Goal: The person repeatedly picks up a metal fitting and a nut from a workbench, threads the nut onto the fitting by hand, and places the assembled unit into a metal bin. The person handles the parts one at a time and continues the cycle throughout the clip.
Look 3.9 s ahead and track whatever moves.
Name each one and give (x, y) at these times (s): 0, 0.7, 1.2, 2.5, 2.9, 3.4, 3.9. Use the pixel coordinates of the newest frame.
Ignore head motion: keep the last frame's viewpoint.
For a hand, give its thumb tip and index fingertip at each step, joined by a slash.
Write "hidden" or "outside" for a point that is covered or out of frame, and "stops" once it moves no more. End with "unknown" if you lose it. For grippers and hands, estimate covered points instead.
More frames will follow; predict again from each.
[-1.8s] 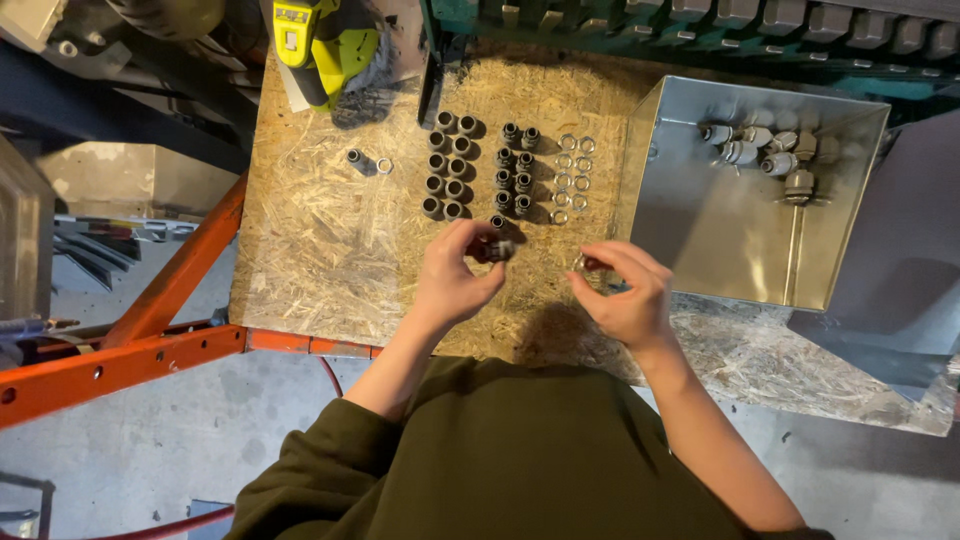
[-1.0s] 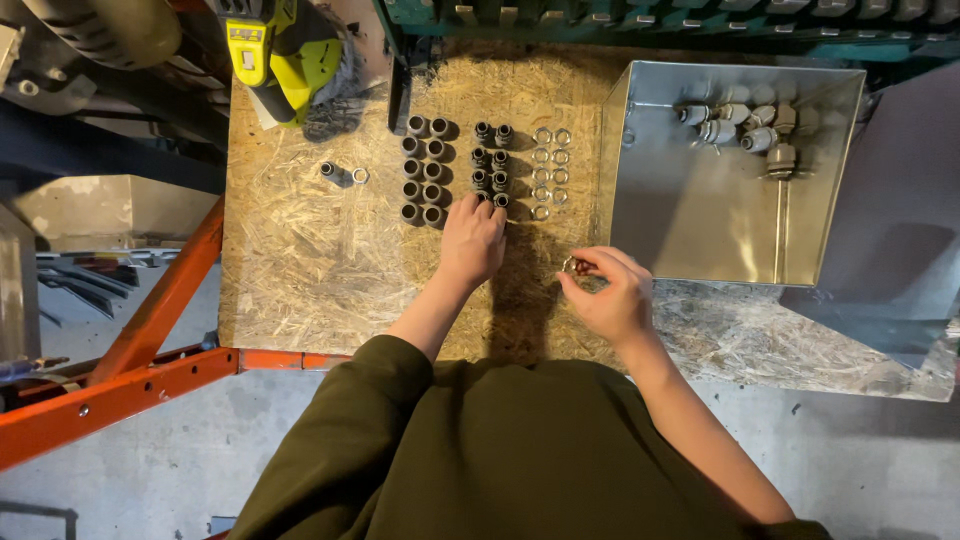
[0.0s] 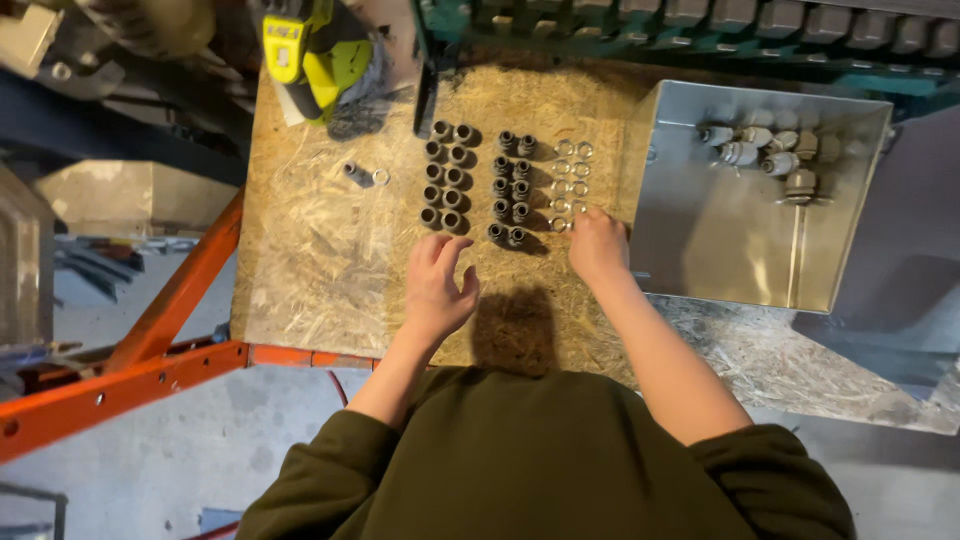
gray threaded fitting body: (741, 153) (731, 163) (724, 170) (515, 329) (503, 344) (545, 333) (568, 321)
gray domed cap nut: hidden hidden hidden (498, 328) (484, 344) (528, 334) (552, 322)
thin silver locknut: hidden hidden hidden (535, 324) (522, 338) (557, 326) (573, 313)
left hand: (468, 272)/(469, 245) (494, 257)/(504, 230) (494, 260)/(502, 235) (510, 330)/(506, 309) (496, 354)/(502, 312) (536, 347)/(540, 308) (559, 331)/(548, 290)
right hand: (572, 234)/(578, 229) (723, 177)/(737, 140) (699, 182)/(721, 167) (514, 341)/(531, 306) (505, 349)/(525, 313) (537, 338)/(549, 306) (553, 333)/(567, 298)

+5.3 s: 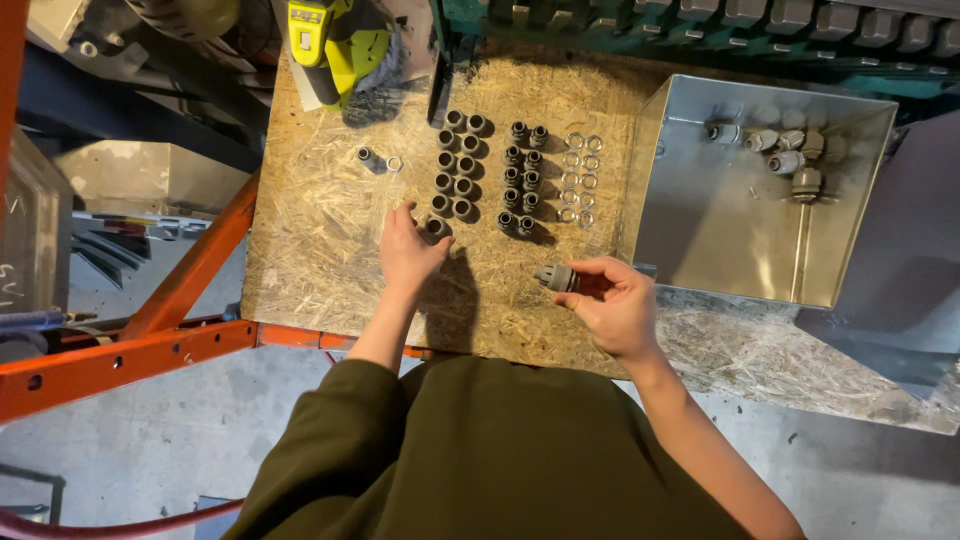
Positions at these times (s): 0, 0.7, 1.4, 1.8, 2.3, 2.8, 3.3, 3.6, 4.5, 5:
gray threaded fitting body: (557, 278) (542, 283) (540, 285) (539, 286) (539, 285) (539, 285) (539, 283) (538, 282) (551, 282) (541, 290)
thin silver locknut: (573, 280) (559, 284) (557, 287) (555, 288) (556, 289) (559, 288) (559, 285) (558, 284) (575, 287) (564, 295)
left hand: (452, 242)/(419, 209) (546, 297)/(541, 265) (544, 299)/(540, 267) (543, 301)/(539, 269) (542, 300)/(539, 268) (543, 298)/(539, 267) (543, 297)/(538, 265) (542, 296)/(539, 264) (556, 297)/(552, 266) (548, 304)/(543, 277)
right hand: (550, 299)/(568, 269) (547, 298)/(559, 271) (550, 297)/(556, 275) (550, 300)/(553, 278) (551, 300)/(556, 278) (552, 299)/(559, 273) (548, 300)/(554, 267) (550, 297)/(553, 271) (564, 304)/(572, 272) (555, 307)/(559, 296)

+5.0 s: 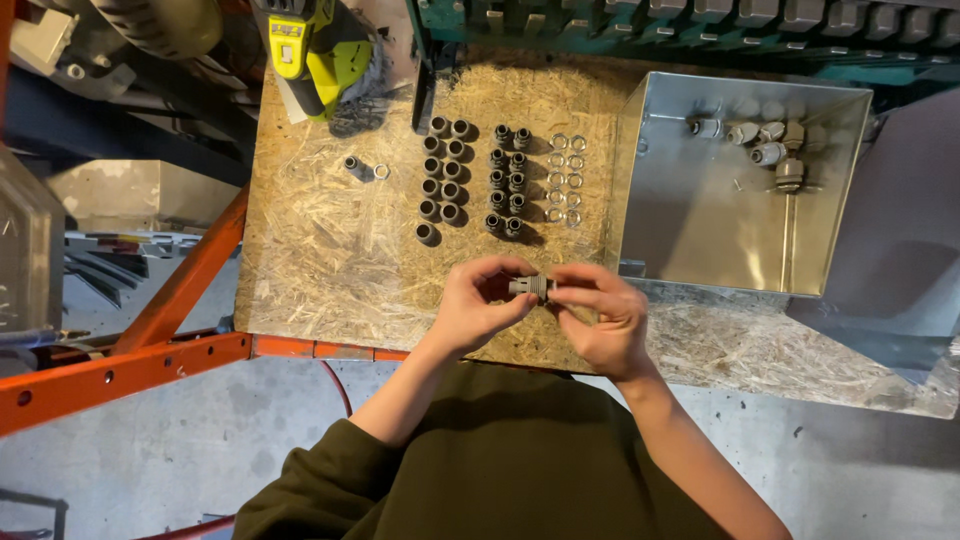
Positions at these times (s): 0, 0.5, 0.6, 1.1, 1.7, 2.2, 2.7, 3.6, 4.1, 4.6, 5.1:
gray threaded fitting body: (530, 287) (527, 293) (526, 293) (480, 259) (489, 244) stops
thin silver locknut: (550, 289) (549, 298) (552, 298) (571, 293) (585, 293) (551, 245) stops
gray threaded fitting body: (789, 175) (789, 175) (789, 175) (789, 175) (789, 175) (789, 175) (789, 175) (785, 179) (782, 180) (566, 260) (513, 283)
left hand: (538, 301)/(532, 275) (535, 306)/(529, 278) (535, 306)/(529, 280) (488, 271)/(485, 244) (497, 257)/(481, 221) (477, 294)/(458, 252) (458, 318)/(454, 285) (511, 273)/(519, 260) (495, 274)/(500, 259) (549, 298)/(545, 255) (515, 287)/(515, 258)
right hand: (544, 303)/(547, 291) (544, 307)/(548, 300) (549, 306)/(552, 304) (559, 302)/(569, 285) (570, 301)/(583, 286) (543, 252)/(551, 238) (541, 245)/(547, 240) (760, 194)/(791, 168) (750, 194)/(772, 176) (544, 283)/(557, 245) (523, 284)/(528, 259)

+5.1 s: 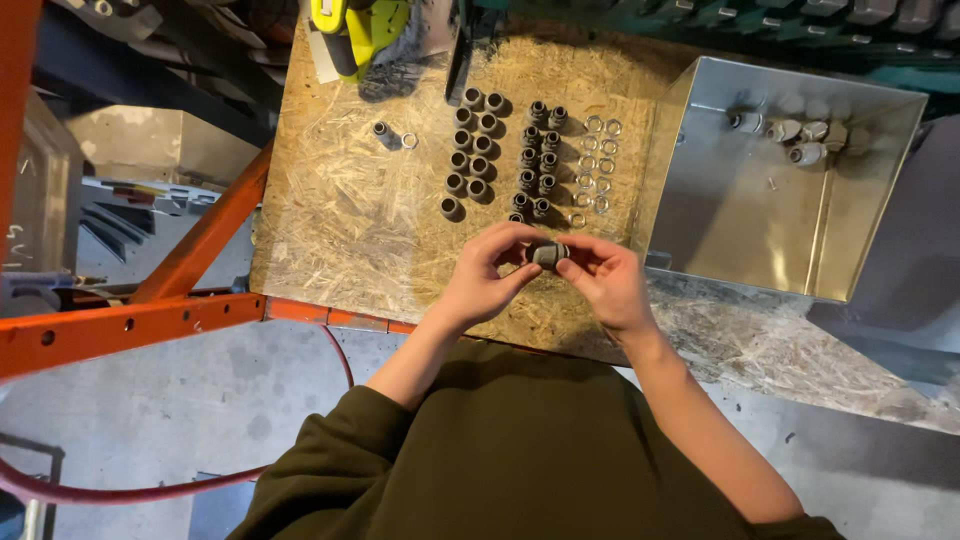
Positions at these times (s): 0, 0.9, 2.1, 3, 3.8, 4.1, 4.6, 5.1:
gray threaded fitting body: (554, 255) (550, 269) (560, 252) (570, 261) (547, 270) stops
gray domed cap nut: (542, 255) (536, 268) (514, 238) hidden (472, 212) stops
thin silver locknut: (566, 253) (560, 267) (576, 255) (586, 263) (563, 271) (564, 274) stops
left hand: (545, 264)/(546, 234) (545, 283)/(541, 241) (525, 251)/(509, 227) (473, 229)/(470, 202) (551, 285)/(549, 253) stops
right hand: (550, 262)/(557, 237) (543, 278)/(556, 257) (559, 263)/(574, 241) (567, 272)/(582, 249) (553, 284)/(561, 265) (560, 284)/(561, 266) (555, 297)/(564, 266) (560, 292)/(564, 260)

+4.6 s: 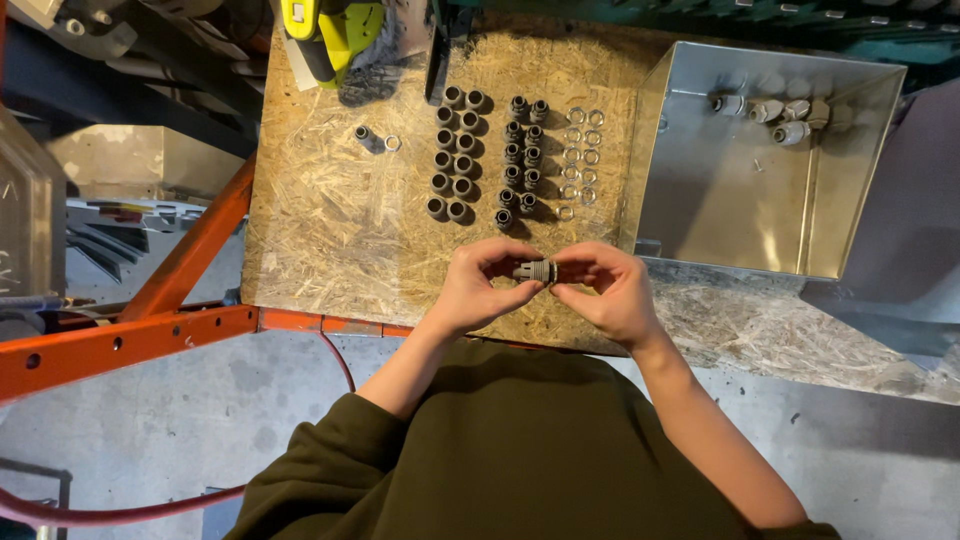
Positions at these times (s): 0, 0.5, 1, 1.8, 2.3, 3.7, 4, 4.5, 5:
gray threaded fitting body: (534, 270) (534, 270) (534, 268) (526, 268) (532, 228) (526, 223) stops
thin silver locknut: (554, 272) (554, 270) (554, 270) (558, 276) (593, 267) hidden (588, 214) stops
gray threaded fitting body: (792, 132) (792, 132) (792, 132) (792, 132) (792, 132) (792, 132) (792, 132) (792, 132) (782, 149)
left hand: (541, 287)/(537, 256) (542, 284)/(538, 252) (542, 285)/(538, 252) (536, 284)/(532, 252) (530, 241)/(528, 225) (474, 263)/(475, 247) (503, 241)/(509, 223) (552, 217)/(564, 200) (536, 222)/(548, 201)
right hand: (544, 290)/(552, 259) (549, 285)/(551, 253) (548, 278)/(547, 258) (552, 286)/(557, 269) (582, 278)/(594, 257) (580, 224)/(583, 214) (664, 222)/(670, 207) (771, 173)/(779, 149) (762, 166)/(781, 143)

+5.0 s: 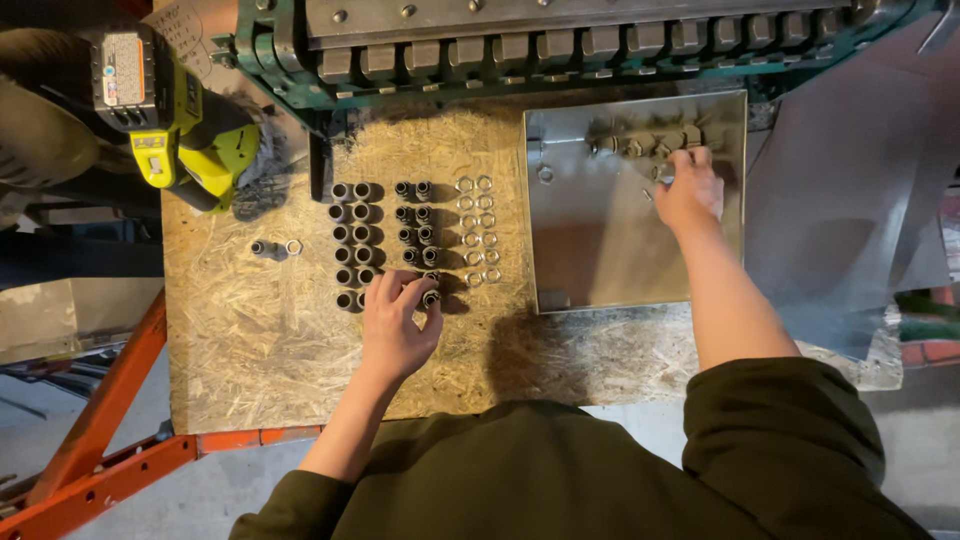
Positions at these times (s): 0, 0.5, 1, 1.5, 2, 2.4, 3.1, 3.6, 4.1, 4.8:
gray threaded fitting body: (667, 172) (524, 279) (423, 361) (413, 378) (412, 380) (421, 374) (422, 372) (428, 359) (437, 362) (407, 384)
gray domed cap nut: hidden hidden (407, 366) (393, 385) (391, 386) (400, 380) (400, 379) (398, 357) (351, 321) (314, 350)
left hand: (430, 305)/(434, 286) (461, 328)/(459, 296) (426, 369)/(419, 339) (416, 386)/(404, 359) (423, 391)/(415, 357) (420, 381)/(414, 350) (433, 381)/(420, 336) (415, 347)/(411, 342) (373, 320)/(354, 310) (429, 389)/(422, 364)
right hand: (659, 187)/(671, 163) (514, 287)/(527, 265) (435, 358)/(439, 332) (428, 378)/(429, 344) (428, 380)/(428, 352) (432, 376)/(435, 348) (432, 372)/(438, 343) (437, 366)/(444, 338) (449, 367)/(457, 336) (432, 377)/(435, 346)

